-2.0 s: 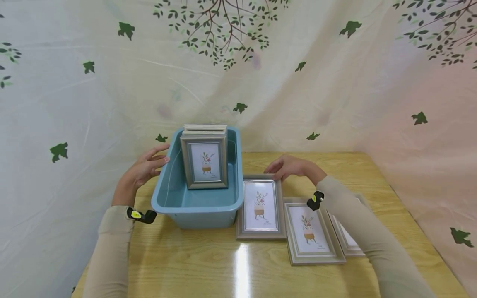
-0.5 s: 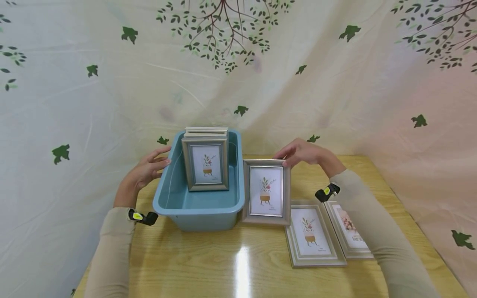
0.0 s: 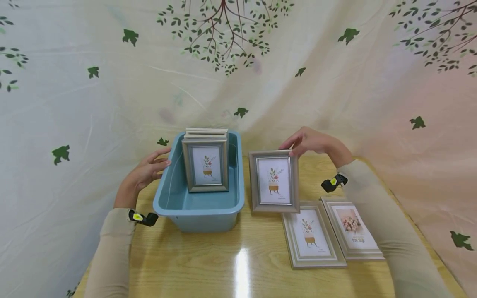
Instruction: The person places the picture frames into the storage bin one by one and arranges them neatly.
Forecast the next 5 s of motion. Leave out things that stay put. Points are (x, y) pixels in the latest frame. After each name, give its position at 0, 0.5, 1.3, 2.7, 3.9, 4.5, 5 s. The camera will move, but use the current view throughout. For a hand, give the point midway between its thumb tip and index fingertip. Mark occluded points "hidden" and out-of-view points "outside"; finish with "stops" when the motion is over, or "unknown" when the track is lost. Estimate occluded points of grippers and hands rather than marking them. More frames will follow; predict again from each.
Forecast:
silver picture frame with plant print: (274, 181) (279, 163) (275, 132) (215, 139) (213, 169) (213, 173) (211, 175)
right hand: (285, 153) (293, 134) (298, 101) (238, 108) (225, 146) (225, 151) (223, 152)

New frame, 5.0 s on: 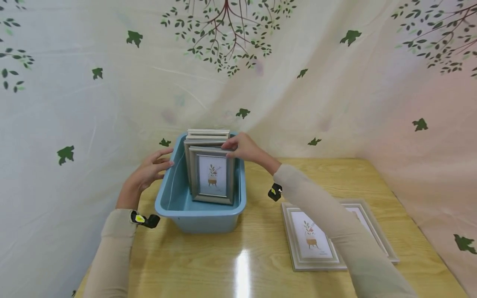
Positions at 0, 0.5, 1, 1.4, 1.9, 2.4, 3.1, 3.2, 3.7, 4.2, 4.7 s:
right hand: (225, 152) (221, 151) (224, 149) (226, 149) (232, 145) (246, 144) (284, 176) (289, 182) (306, 198) (308, 205) (307, 207)

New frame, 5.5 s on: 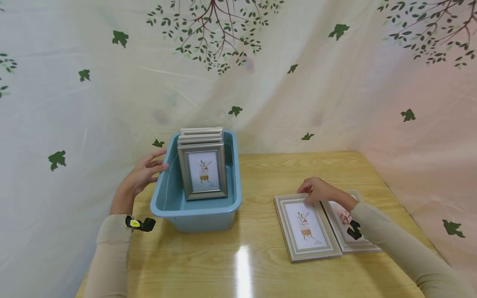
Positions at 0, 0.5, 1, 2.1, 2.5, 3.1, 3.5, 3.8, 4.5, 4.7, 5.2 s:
cream picture frame with plant print: (306, 226) (305, 225) (302, 220) (293, 213) (292, 212) (291, 207) (292, 200) (290, 194) (287, 177) (285, 170) (278, 153)
right hand: (302, 199) (302, 198) (299, 193) (298, 188) (298, 185) (300, 177) (301, 170) (300, 164) (300, 150) (300, 143) (295, 126)

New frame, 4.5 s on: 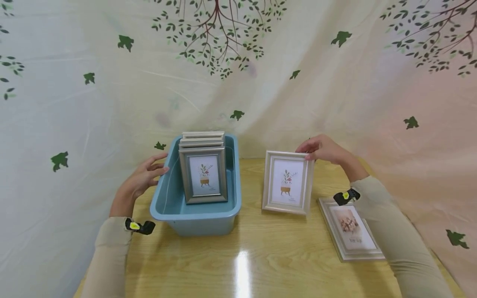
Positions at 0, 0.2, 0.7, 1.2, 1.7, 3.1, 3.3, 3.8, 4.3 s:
cream picture frame with plant print: (288, 182) (286, 176) (279, 159) (273, 148) (265, 136) (215, 136) (212, 143) (210, 154) (209, 168)
right hand: (301, 156) (302, 149) (296, 131) (290, 118) (284, 103) (239, 104) (235, 112) (229, 125) (223, 142)

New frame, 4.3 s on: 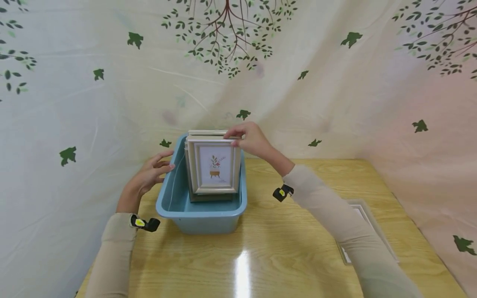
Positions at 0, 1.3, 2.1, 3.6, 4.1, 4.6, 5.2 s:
cream picture frame with plant print: (215, 166) (214, 179) (212, 183) (207, 186) (210, 185) stops
right hand: (229, 141) (227, 156) (224, 160) (219, 162) (223, 160) stops

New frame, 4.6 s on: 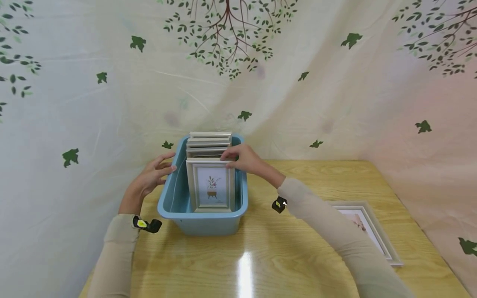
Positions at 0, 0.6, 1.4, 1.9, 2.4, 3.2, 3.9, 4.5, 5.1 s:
right hand: (224, 163) (224, 160) (225, 159) (223, 157) (223, 157) (223, 156) (230, 156) (274, 163) (322, 183)

